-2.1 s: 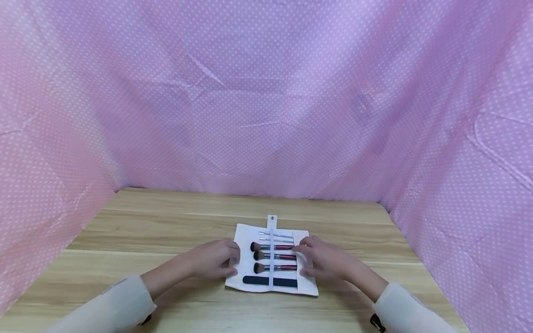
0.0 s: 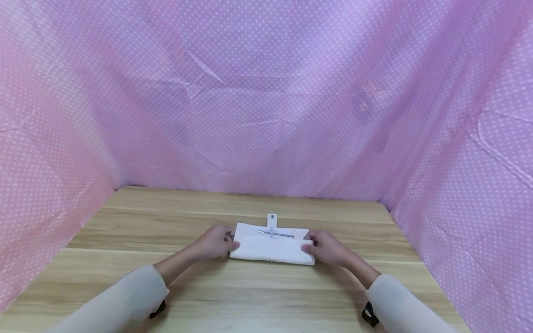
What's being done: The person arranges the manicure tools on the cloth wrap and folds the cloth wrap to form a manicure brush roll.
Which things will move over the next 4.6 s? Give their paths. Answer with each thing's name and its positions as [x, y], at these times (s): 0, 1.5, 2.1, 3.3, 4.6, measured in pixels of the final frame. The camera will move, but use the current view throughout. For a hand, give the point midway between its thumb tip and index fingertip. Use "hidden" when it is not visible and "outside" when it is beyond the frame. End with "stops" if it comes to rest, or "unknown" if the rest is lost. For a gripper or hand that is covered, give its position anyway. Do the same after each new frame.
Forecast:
white cloth wrap with manicure tools: [272, 246] [273, 246] [272, 241] stops
left hand: [232, 249] [249, 261] [251, 247] [248, 230] [262, 232]
right hand: [301, 250] [293, 260] [295, 250] [294, 232] [274, 226]

